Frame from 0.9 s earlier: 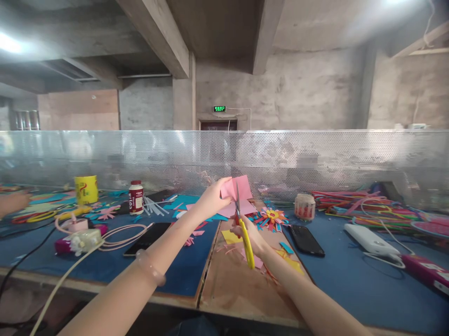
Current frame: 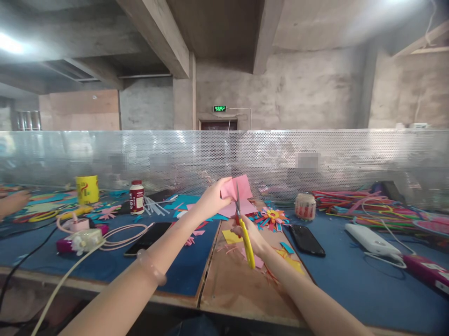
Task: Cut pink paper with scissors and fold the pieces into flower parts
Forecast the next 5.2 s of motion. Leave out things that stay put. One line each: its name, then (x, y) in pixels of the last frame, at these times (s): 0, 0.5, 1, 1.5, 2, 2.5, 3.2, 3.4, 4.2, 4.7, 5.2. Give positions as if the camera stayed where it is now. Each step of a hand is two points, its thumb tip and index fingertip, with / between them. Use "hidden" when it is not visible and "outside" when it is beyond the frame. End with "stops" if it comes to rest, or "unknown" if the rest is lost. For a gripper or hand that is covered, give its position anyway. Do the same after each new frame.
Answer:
right hand: (236, 230)/(233, 223) (236, 230)/(233, 223) (238, 229)/(234, 224) (237, 230)/(235, 226) (237, 230)/(234, 225) (238, 230)/(232, 226) (237, 228)/(236, 230) stops

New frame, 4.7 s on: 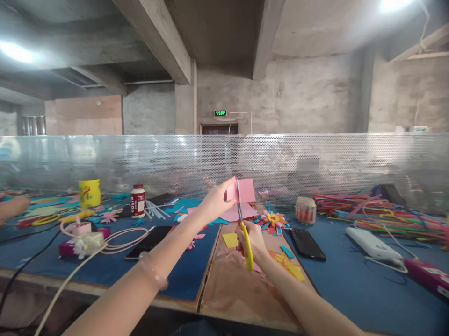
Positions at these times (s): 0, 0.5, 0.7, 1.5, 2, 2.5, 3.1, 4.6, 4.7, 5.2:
scissors with yellow and red handles: (243, 228) (243, 228) (243, 228) (242, 228) (242, 229) (243, 231) (244, 230) (248, 228) (248, 227) (226, 230)
folded pink paper: (237, 190) (237, 190) (237, 190) (238, 192) (239, 193) (239, 194) (237, 194) (228, 236) (227, 236) (225, 232)
pile of pink and yellow paper scraps: (288, 266) (288, 266) (288, 266) (288, 266) (288, 266) (288, 266) (288, 266) (288, 266) (288, 266) (275, 256)
left hand: (235, 201)/(236, 177) (233, 200)/(234, 176) (234, 201)/(234, 176) (234, 187)/(236, 196) (234, 189)/(236, 195) (237, 190)/(240, 197) (236, 190)/(239, 198) (228, 229)/(229, 235) (228, 229)/(230, 234) (225, 228)/(225, 236)
right hand: (238, 231)/(239, 235) (238, 230)/(238, 235) (238, 231)/(239, 235) (238, 231)/(239, 235) (237, 230)/(235, 237) (238, 230)/(236, 236) (236, 225)/(236, 235) (258, 232)/(261, 230) (259, 230)/(261, 229) (225, 254)/(218, 256)

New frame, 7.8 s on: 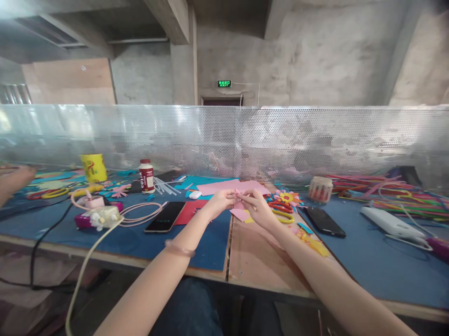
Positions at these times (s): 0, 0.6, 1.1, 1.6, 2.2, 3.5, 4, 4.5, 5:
folded pink paper: (239, 199) (241, 208) (242, 204) (242, 201) (242, 201) (242, 204) (239, 206) (237, 206) (238, 201)
right hand: (244, 201)/(236, 196) (244, 199)/(241, 201) (248, 196)/(244, 198) (249, 195)/(247, 196) (250, 195)/(249, 195) (247, 196)/(246, 201) (241, 201)/(243, 208) (238, 206)/(241, 213) (233, 214)/(234, 217)

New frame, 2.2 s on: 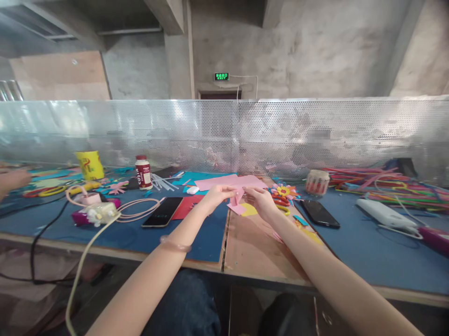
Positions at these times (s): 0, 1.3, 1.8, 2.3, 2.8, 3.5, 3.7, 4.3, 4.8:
right hand: (245, 189)/(245, 189) (242, 190)/(242, 195) (237, 195)/(239, 202) (234, 200)/(237, 207) (229, 208)/(230, 210) (230, 203)/(232, 210) (229, 202)/(233, 210) (230, 201)/(231, 209) (231, 200)/(235, 209)

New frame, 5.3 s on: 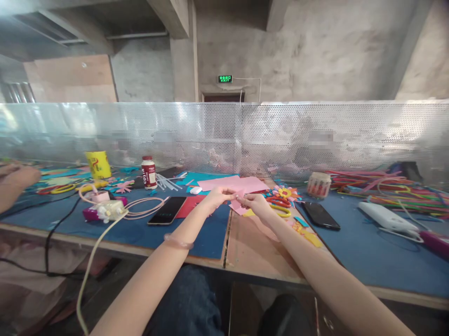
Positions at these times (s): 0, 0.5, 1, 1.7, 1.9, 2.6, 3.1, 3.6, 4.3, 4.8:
right hand: (237, 197)/(241, 206) (239, 196)/(240, 200) (241, 193)/(241, 197) (245, 190)/(243, 194) (245, 191)/(243, 193) (248, 191)/(247, 192) (240, 193)/(240, 199) (235, 200)/(237, 205) (244, 190)/(243, 195) (241, 195)/(241, 198)

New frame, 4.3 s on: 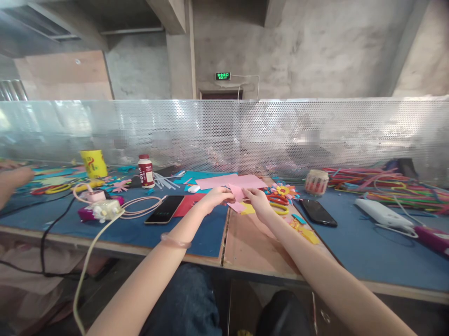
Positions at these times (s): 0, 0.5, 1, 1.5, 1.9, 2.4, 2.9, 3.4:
scissors with yellow and red handles: (274, 203) (274, 203) (263, 196) (265, 199) (265, 195) (259, 185) (261, 182) (267, 187)
folded pink paper: (237, 193) (236, 199) (236, 196) (233, 192) (231, 190) (233, 191) (235, 201) (237, 203)
left hand: (235, 196)/(235, 198) (237, 201)/(236, 200) (236, 200)/(236, 198) (235, 196)/(235, 193) (234, 193)/(234, 190) (236, 195)/(235, 192) (239, 203)/(238, 199) (238, 207)/(238, 203)
right hand: (242, 188)/(241, 193) (239, 193)/(238, 196) (267, 199)/(264, 197) (267, 202)/(270, 196) (264, 198)/(268, 191) (256, 191)/(266, 188) (256, 188)/(263, 187) (265, 176)/(263, 177)

